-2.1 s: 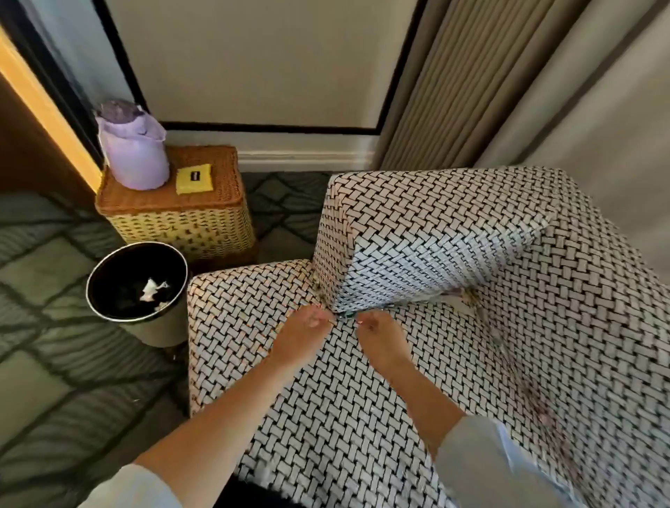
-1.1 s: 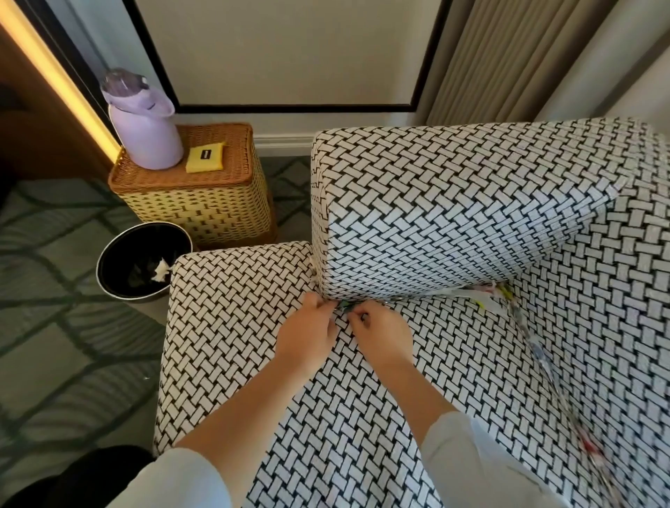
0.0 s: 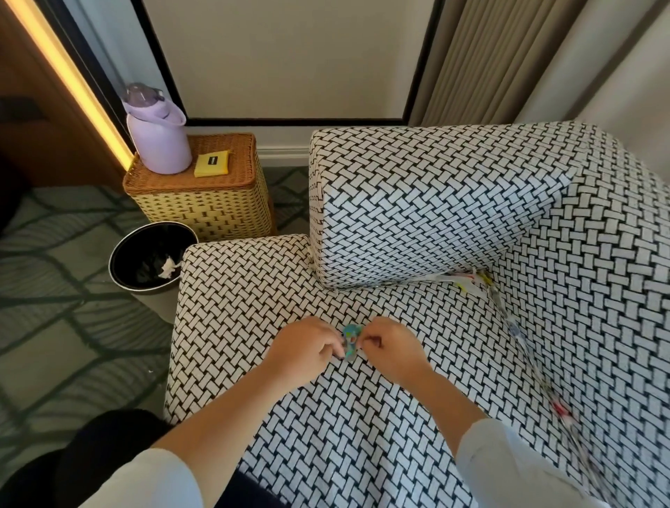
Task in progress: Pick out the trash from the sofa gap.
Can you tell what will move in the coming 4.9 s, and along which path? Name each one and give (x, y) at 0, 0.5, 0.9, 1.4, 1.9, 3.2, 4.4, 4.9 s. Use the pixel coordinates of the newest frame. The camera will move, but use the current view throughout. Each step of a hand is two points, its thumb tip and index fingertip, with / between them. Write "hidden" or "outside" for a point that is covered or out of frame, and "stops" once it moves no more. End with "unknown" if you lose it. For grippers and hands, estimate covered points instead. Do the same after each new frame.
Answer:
silver coin: hidden hidden hidden hidden (369, 303) (357, 296) (371, 348) (371, 348)
left hand: (333, 340)/(344, 347) (357, 305)/(363, 283) (362, 300)/(357, 275) (361, 300)/(356, 278) (358, 291)/(347, 303) (355, 287)/(349, 300) (376, 297)/(387, 278) (389, 298)/(383, 273)
right hand: (365, 336)/(357, 345) (385, 295)/(376, 281) (380, 294)/(371, 293) (377, 287)/(365, 287) (377, 295)/(372, 307) (355, 296)/(369, 311) (411, 289)/(399, 280) (395, 288)/(390, 284)

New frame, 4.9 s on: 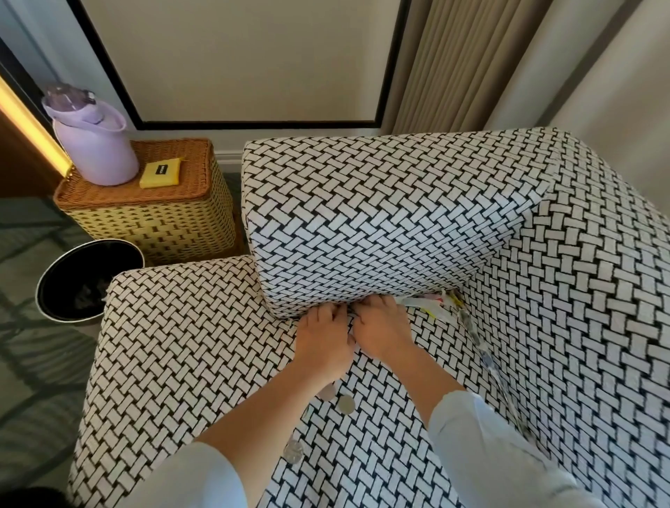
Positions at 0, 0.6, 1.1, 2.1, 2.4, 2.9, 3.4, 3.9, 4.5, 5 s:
white printed plastic bag: (429, 305) (429, 305) (429, 305) (429, 305) (429, 305) (429, 305) (429, 305) (429, 305) (429, 305) (409, 295)
left hand: (348, 328)/(343, 299) (340, 334)/(345, 304) (339, 351)/(360, 348) (389, 330)/(396, 298) (396, 326)/(394, 293) (388, 333)/(396, 309) (389, 332)/(392, 312) (378, 325)/(396, 332) (379, 314)/(376, 294) (375, 319)/(379, 292)
right hand: (356, 315)/(353, 309) (363, 317)/(346, 304) (361, 342)/(339, 327) (405, 321)/(405, 295) (400, 310)/(404, 300) (398, 308)/(404, 296) (410, 308)/(404, 305) (401, 302)/(399, 291) (405, 307)/(401, 290) (396, 305)/(394, 319)

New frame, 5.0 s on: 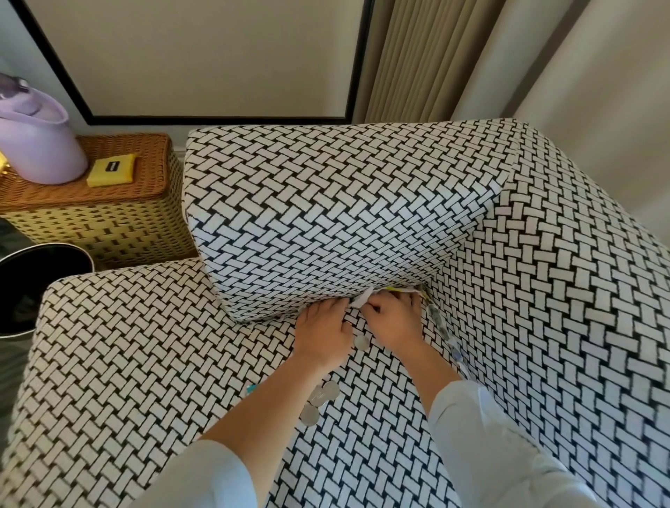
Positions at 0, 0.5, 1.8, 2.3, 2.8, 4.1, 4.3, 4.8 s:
teal cartoon candy wrapper: hidden hidden (358, 326) (358, 326) (351, 311) (352, 419) stops
white printed plastic bag: (377, 292) (378, 298) (353, 365) stops
left hand: (342, 319)/(347, 290) (343, 323)/(352, 298) (318, 416)/(344, 398) (330, 379)/(348, 357) (326, 327)/(339, 289) (325, 327)/(345, 322) (342, 318)/(351, 299) (349, 309)/(346, 307)
right hand: (364, 303)/(363, 317) (364, 317)/(360, 333) (369, 429)/(342, 423) (386, 411)/(364, 392) (346, 328)/(358, 294) (366, 322)/(354, 323) (368, 308)/(365, 291) (354, 310)/(364, 304)

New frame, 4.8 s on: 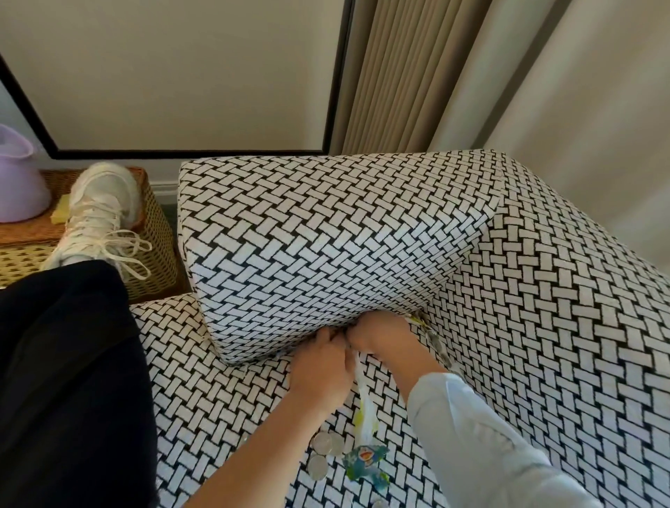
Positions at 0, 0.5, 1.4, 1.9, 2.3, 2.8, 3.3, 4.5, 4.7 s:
white printed plastic bag: (363, 396) (363, 396) (379, 388) (376, 426) (367, 435) (366, 446) (378, 445) outside outside
left hand: (349, 342)/(344, 339) (344, 343)/(347, 338) (327, 346)/(337, 362) (365, 391)/(383, 370) (357, 367)/(357, 380) (365, 356)/(359, 395) (362, 366)/(371, 361) (357, 405)/(357, 423) (370, 378)/(376, 392)
right hand: (352, 342)/(362, 334) (368, 328)/(372, 341) (375, 368)/(379, 394) (375, 395)/(370, 431) (379, 388)/(373, 404) (379, 388)/(356, 370) (392, 377)/(388, 401) (367, 499)/(366, 481) (391, 417)/(387, 417)

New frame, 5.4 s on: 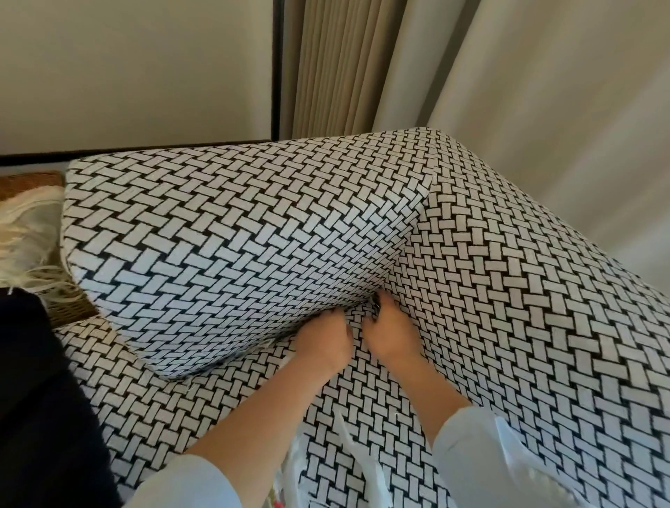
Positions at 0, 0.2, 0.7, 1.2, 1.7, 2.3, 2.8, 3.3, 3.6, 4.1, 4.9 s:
left hand: (348, 321)/(344, 316) (350, 322)/(343, 316) (356, 321)/(343, 313) (356, 320)/(344, 311) (352, 314)/(347, 312) (350, 317)/(355, 310) (348, 321)/(359, 301) (347, 331)/(360, 295) (352, 330)/(361, 299) (353, 342)/(374, 337) (351, 314)/(365, 291)
right hand: (369, 315)/(374, 289) (371, 313)/(369, 298) (373, 311)/(368, 324) (366, 308)/(369, 323) (376, 306)/(359, 307) (365, 305)/(360, 320) (359, 305)/(351, 315) (365, 361)/(357, 377) (359, 341)/(371, 359) (378, 323)/(374, 296) (368, 329)/(370, 308)

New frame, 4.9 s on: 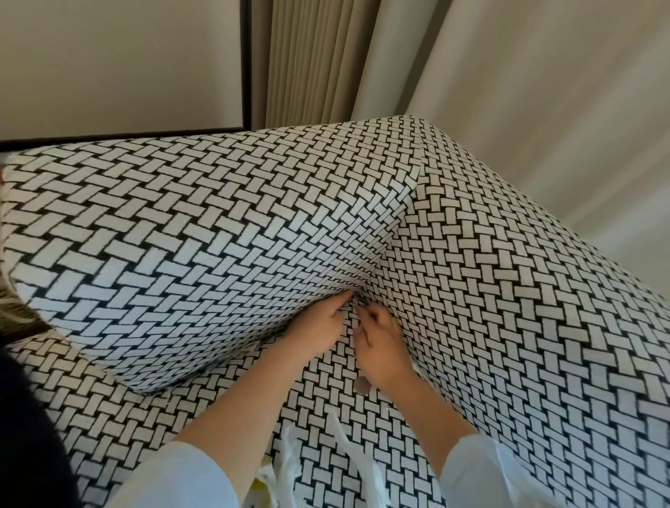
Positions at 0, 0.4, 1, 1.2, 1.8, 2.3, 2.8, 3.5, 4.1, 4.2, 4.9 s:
small white and purple wrapper: hidden hidden hidden hidden hidden hidden hidden (431, 398) (433, 414) (438, 417) (448, 429)
left hand: (339, 310)/(352, 286) (355, 317)/(370, 293) (353, 328)/(381, 315) (357, 335)/(385, 324) (357, 368)/(372, 383) (390, 348)/(396, 318) (383, 379)/(403, 373) (420, 403)/(432, 379) (421, 418)/(436, 392) (415, 430)/(432, 404) (422, 455)/(427, 485)
right hand: (357, 325)/(358, 303) (379, 346)/(356, 335) (380, 347)/(387, 322) (381, 365)/(377, 334) (410, 398)/(393, 386) (399, 377)/(408, 349) (410, 398)/(404, 371) (445, 438)/(443, 407) (442, 441)/(431, 416) (443, 440)/(434, 415) (480, 499)/(455, 489)

